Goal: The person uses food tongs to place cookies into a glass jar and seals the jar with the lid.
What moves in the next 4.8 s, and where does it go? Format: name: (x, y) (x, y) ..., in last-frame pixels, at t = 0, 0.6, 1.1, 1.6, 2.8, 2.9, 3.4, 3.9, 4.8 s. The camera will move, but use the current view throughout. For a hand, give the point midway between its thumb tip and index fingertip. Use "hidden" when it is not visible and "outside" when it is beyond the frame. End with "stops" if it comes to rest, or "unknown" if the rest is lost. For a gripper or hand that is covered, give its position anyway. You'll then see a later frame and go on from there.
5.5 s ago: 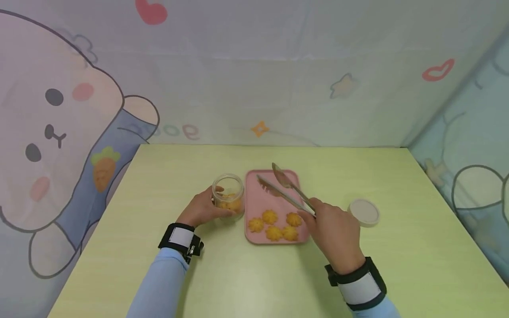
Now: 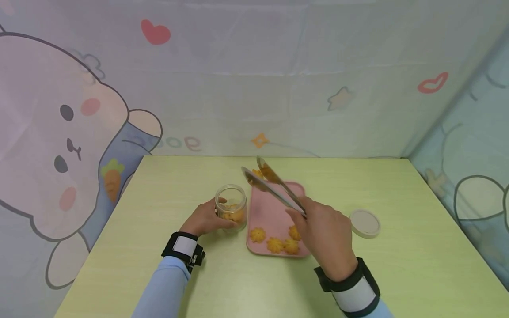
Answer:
metal food tongs: (281, 189) (268, 188) (258, 193) (256, 200) (266, 196) (268, 194) (278, 193) (285, 197) (286, 222)
yellow flower-shaped cookie: (258, 176) (245, 174) (235, 182) (234, 189) hidden hidden hidden hidden hidden
right hand: (297, 208) (287, 207) (279, 213) (277, 216) (285, 214) (287, 213) (295, 211) (300, 211) (303, 234)

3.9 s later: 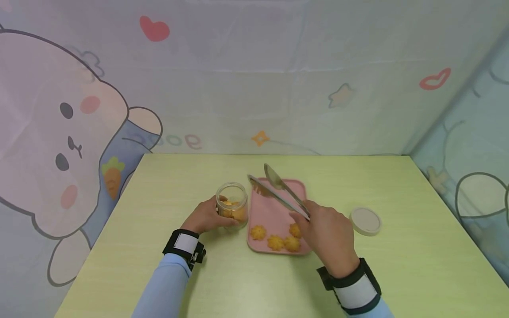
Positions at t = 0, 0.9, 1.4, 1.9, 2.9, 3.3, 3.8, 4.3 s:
metal food tongs: (285, 195) (287, 220) (284, 231) (287, 218) (285, 217) (284, 217) (285, 213) (287, 208)
yellow flower-shaped cookie: (258, 232) (258, 232) (258, 232) (269, 214) (270, 211) (269, 210) (269, 205) (269, 200)
right hand: (301, 209) (304, 232) (302, 236) (303, 231) (300, 229) (300, 229) (300, 225) (301, 222)

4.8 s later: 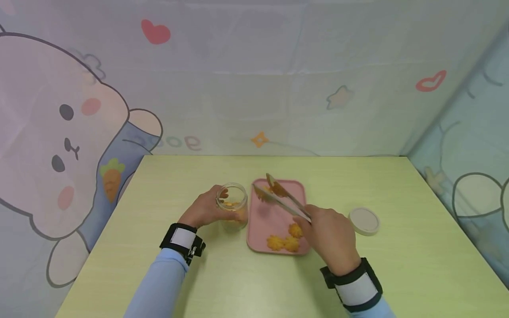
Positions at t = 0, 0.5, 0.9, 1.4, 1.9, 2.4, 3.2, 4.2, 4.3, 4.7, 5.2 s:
metal food tongs: (286, 201) (283, 194) (271, 190) (259, 194) (259, 191) (268, 191) (291, 203) (316, 230) (316, 230) (306, 223) (299, 218)
yellow flower-shaped cookie: (267, 193) (259, 184) (248, 181) (234, 184) (230, 199) stops
yellow flower-shaped cookie: (296, 231) (296, 231) (296, 231) (296, 231) (296, 231) (296, 231) (296, 231) (296, 231) (296, 231) (293, 219) (288, 210)
right hand: (303, 213) (300, 208) (291, 209) (280, 211) (279, 210) (287, 209) (306, 219) (331, 242) (330, 242) (319, 234) (311, 230)

